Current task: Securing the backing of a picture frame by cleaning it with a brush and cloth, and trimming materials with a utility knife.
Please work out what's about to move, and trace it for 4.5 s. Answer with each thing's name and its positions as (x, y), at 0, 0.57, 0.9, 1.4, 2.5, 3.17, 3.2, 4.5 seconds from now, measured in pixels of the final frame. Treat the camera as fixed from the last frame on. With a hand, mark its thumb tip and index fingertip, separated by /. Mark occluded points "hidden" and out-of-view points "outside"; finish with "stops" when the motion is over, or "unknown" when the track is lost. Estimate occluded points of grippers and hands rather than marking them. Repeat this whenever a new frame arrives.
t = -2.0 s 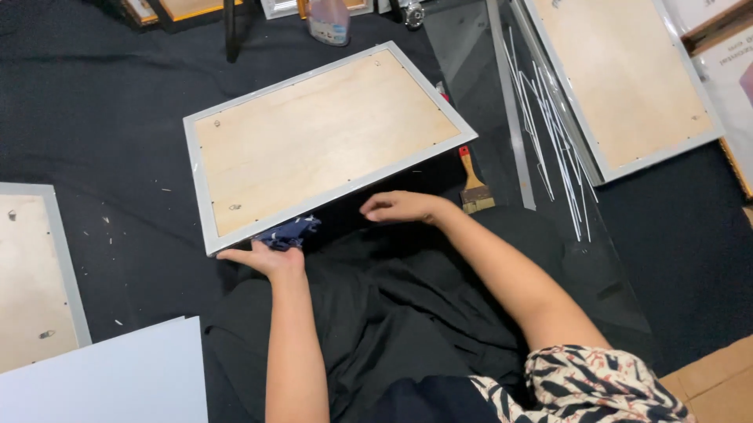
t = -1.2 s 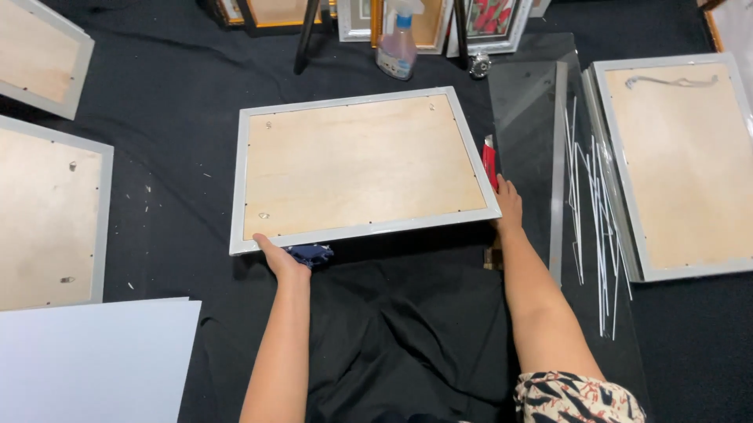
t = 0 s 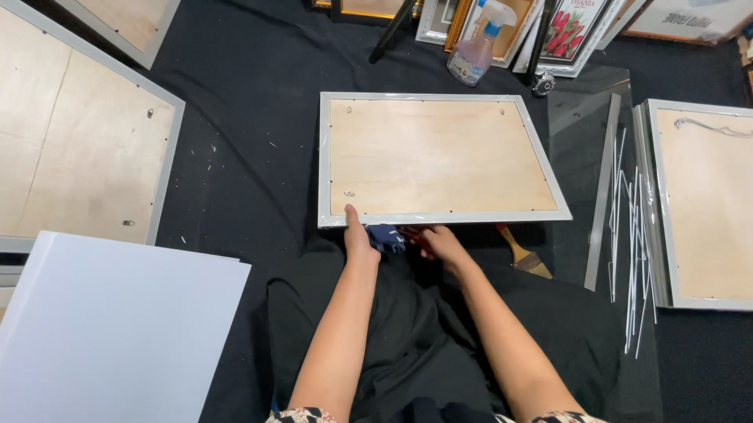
silver picture frame with wooden backing: (433, 156) (432, 161) (423, 163) (421, 159) (422, 150) (422, 148) (422, 147) (419, 140)
dark blue cloth: (386, 239) (388, 239) (368, 229) (285, 160) stops
red utility knife: (418, 239) (466, 218) (460, 224) (438, 205) (398, 172) (390, 163) (390, 163) (316, 84)
left hand: (346, 189)/(355, 214) (367, 213)/(374, 229) (357, 190)/(354, 196) (332, 150)/(323, 131) (324, 120)/(341, 118) (326, 112)/(339, 113) (327, 111)/(339, 113) (329, 109)/(325, 98)
right hand: (421, 234)/(417, 228) (461, 231)/(464, 214) (444, 221)/(451, 226) (433, 226)/(443, 230) (412, 208)/(416, 204) (403, 210)/(410, 203) (404, 210)/(410, 202) (336, 101)/(340, 87)

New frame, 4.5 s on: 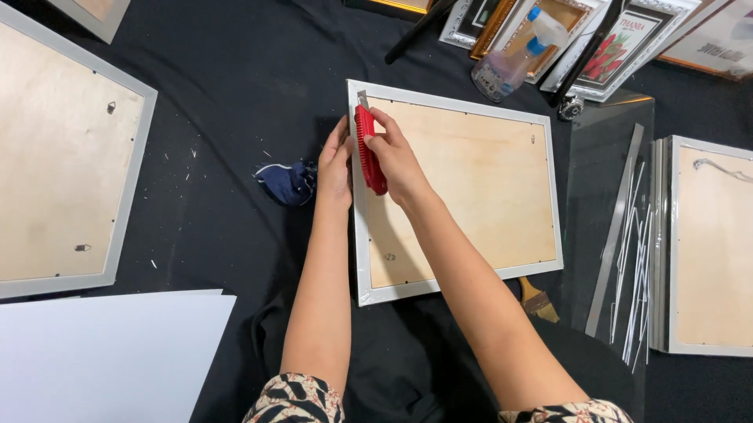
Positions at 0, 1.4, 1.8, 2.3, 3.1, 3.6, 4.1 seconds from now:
silver picture frame with wooden backing: (461, 190) (456, 192) (457, 193) (455, 198) (459, 196) (459, 199) (454, 205)
red utility knife: (369, 146) (368, 179) (328, 155) (329, 160) (344, 191) (353, 208) (349, 204)
left hand: (352, 136)/(346, 117) (339, 127)/(344, 119) (338, 128)/(336, 127) (331, 129)/(343, 125) (357, 148)/(360, 130) (362, 148)/(363, 134) (360, 155)/(363, 136)
right hand: (368, 135)/(372, 111) (358, 177)/(372, 148) (349, 142)/(335, 137) (338, 75)/(354, 97) (344, 75)/(359, 95) (342, 78)/(358, 98) (337, 83)/(353, 104)

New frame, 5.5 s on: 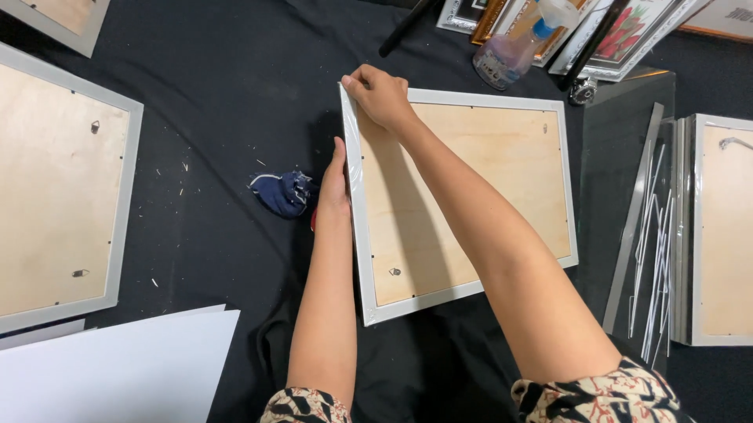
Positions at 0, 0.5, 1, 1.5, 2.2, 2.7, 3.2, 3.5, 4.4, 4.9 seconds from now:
silver picture frame with wooden backing: (461, 197) (463, 198) (457, 205) (454, 211) (456, 206) (458, 206) (458, 206) (457, 205) (451, 205) (447, 200)
left hand: (336, 141)/(361, 142) (345, 140)/(364, 138) (349, 149)/(355, 145) (349, 159)/(352, 148) (350, 144)/(357, 137) (352, 142)/(349, 146) (352, 141)/(358, 134) (348, 142)/(358, 139) (320, 135)/(329, 124) (283, 135)/(309, 124)
right hand: (347, 80)/(352, 90) (352, 81)/(353, 88) (342, 96)/(341, 96) (341, 101)/(341, 100) (344, 89)/(344, 92) (347, 80)/(346, 86) (347, 88)/(348, 91) (346, 89)/(347, 93) (319, 127)/(324, 117) (313, 104)/(317, 100)

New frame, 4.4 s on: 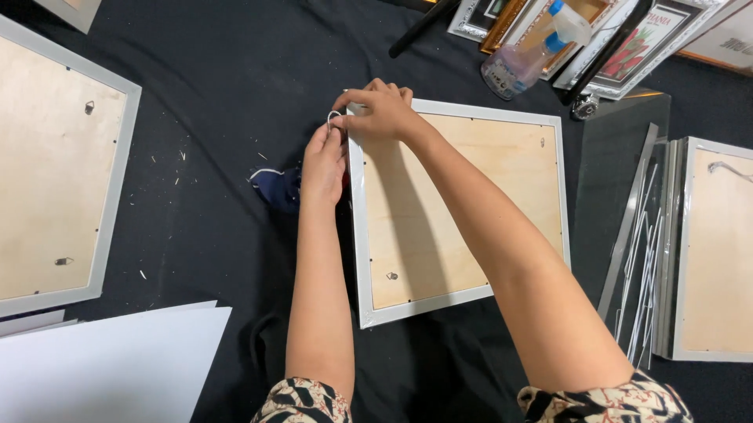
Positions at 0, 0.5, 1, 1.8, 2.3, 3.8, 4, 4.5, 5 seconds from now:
silver picture frame with wooden backing: (461, 209) (459, 204) (457, 199) (463, 184) (458, 188) (454, 189) (451, 191) (456, 185) (446, 174)
red utility knife: hidden hidden hidden (315, 206) hidden (330, 240) (392, 277) (400, 272) (384, 257)
white string: (334, 118) (336, 125) (303, 82) (262, 67) hidden (525, 297) (510, 277) (513, 298) (520, 272)
left hand: (335, 131)/(344, 120) (300, 129)/(324, 120) (301, 129)/(339, 131) (369, 146)/(370, 129) (362, 146)/(357, 133) (348, 229)/(335, 230) (408, 268)/(402, 264) (407, 252)/(402, 257) (397, 243)/(390, 244)
right hand: (335, 122)/(339, 113) (329, 99)/(333, 96) (326, 90)/(324, 88) (280, 71)/(282, 67) unknown

